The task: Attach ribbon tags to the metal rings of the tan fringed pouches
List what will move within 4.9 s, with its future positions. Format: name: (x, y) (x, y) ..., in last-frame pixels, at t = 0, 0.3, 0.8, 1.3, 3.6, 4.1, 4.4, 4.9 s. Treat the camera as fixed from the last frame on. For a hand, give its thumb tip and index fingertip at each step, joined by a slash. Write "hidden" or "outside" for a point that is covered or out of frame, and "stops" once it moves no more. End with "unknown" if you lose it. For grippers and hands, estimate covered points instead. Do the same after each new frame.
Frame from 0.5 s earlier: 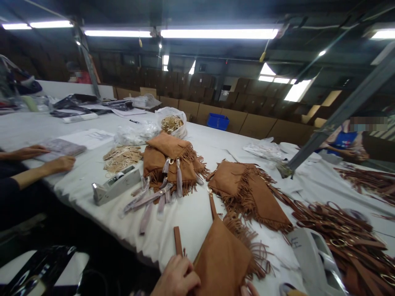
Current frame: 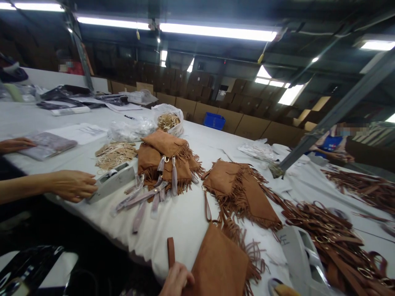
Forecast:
tan fringed suede pouch: (207, 246) (202, 239) (195, 230) (198, 230) hidden hidden hidden (198, 226)
long translucent plastic sleeve: hidden hidden hidden hidden outside outside outside (219, 255)

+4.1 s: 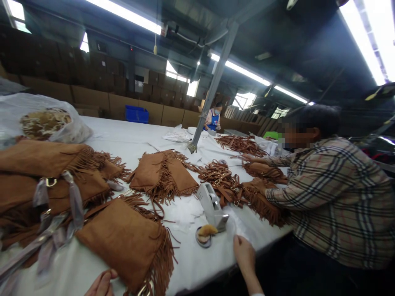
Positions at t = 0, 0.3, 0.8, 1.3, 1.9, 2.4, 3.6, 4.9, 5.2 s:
long translucent plastic sleeve: (235, 230) (227, 229) (143, 247) (139, 266) (148, 253) (144, 257) (168, 231) outside outside
right hand: (236, 236)/(234, 242) (223, 228)/(227, 233) (136, 261)/(132, 264) (125, 293)/outside (142, 257)/(146, 256) (138, 261)/(141, 260) (151, 242)/(156, 239) (129, 289)/(121, 284) (134, 289)/(134, 276)

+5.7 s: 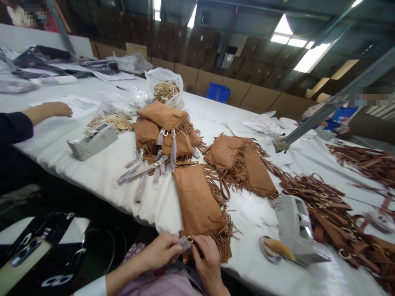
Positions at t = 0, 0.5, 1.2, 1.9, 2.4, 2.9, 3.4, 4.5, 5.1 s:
tan fringed suede pouch: (198, 201) (198, 201) (204, 193) stops
long translucent plastic sleeve: (183, 245) (188, 243) (181, 237) (173, 245) (187, 228) (185, 228) (181, 230) (184, 229) (173, 239)
left hand: (180, 248)/(179, 259) (189, 243)/(187, 253) (195, 213)/(193, 223) (197, 216)/(196, 218) (194, 229)/(193, 238) (189, 225)/(186, 238) (181, 235)/(184, 234) (183, 226)/(177, 216) (168, 232)/(166, 238)
right hand: (195, 243)/(192, 238) (197, 243)/(192, 242) (202, 225)/(204, 217) (196, 223)/(201, 213) (194, 221)/(200, 211) (199, 214)/(202, 205) (186, 227)/(185, 230) (195, 231)/(200, 217) (188, 225)/(197, 213)

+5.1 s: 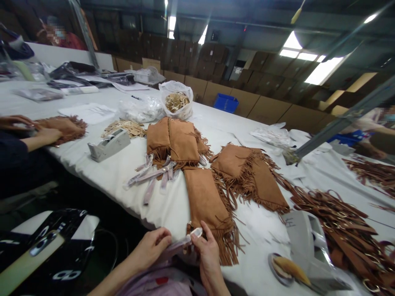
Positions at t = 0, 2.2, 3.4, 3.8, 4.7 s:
long translucent plastic sleeve: (178, 245) (189, 246) (188, 246) (190, 244) (192, 244)
left hand: (173, 237)/(171, 244) (190, 244)/(186, 257) (187, 247)/(188, 256) (191, 244)/(190, 255) (195, 243)/(191, 248)
right hand: (193, 232)/(202, 222) outside (191, 239)/(194, 257) (192, 239)/(194, 255) (192, 240)/(195, 253)

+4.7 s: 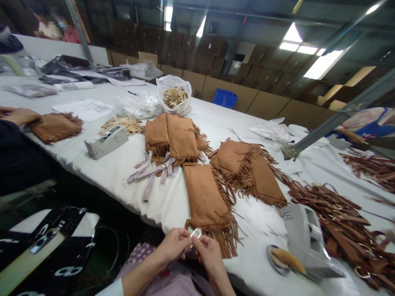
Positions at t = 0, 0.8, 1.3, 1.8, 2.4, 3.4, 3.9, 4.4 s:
long translucent plastic sleeve: (193, 238) (193, 236) (195, 235) (195, 236) (196, 252) (199, 261) stops
left hand: (195, 237)/(191, 242) (191, 235)/(192, 242) (192, 236)/(193, 244) (192, 235)/(192, 246) (189, 257)/(182, 266) (175, 232)/(179, 234) (196, 227)/(201, 227) unknown
right hand: (193, 235)/(196, 246) (198, 235)/(198, 230) (196, 235)/(200, 227) (196, 236)/(203, 228) (198, 236)/(201, 235) (199, 238)/(197, 229) (199, 230)/(192, 227) (212, 236)/(219, 223)

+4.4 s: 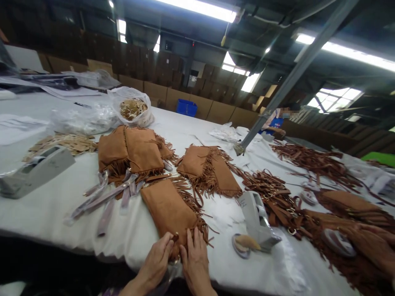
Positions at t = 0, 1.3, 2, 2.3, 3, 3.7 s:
tan fringed suede pouch: (170, 210) (153, 218) stops
right hand: (183, 245)/(188, 228) (234, 251)/(237, 248) (225, 222)/(227, 228) (228, 221)/(227, 224) (226, 222)/(224, 231) (227, 219)/(222, 219)

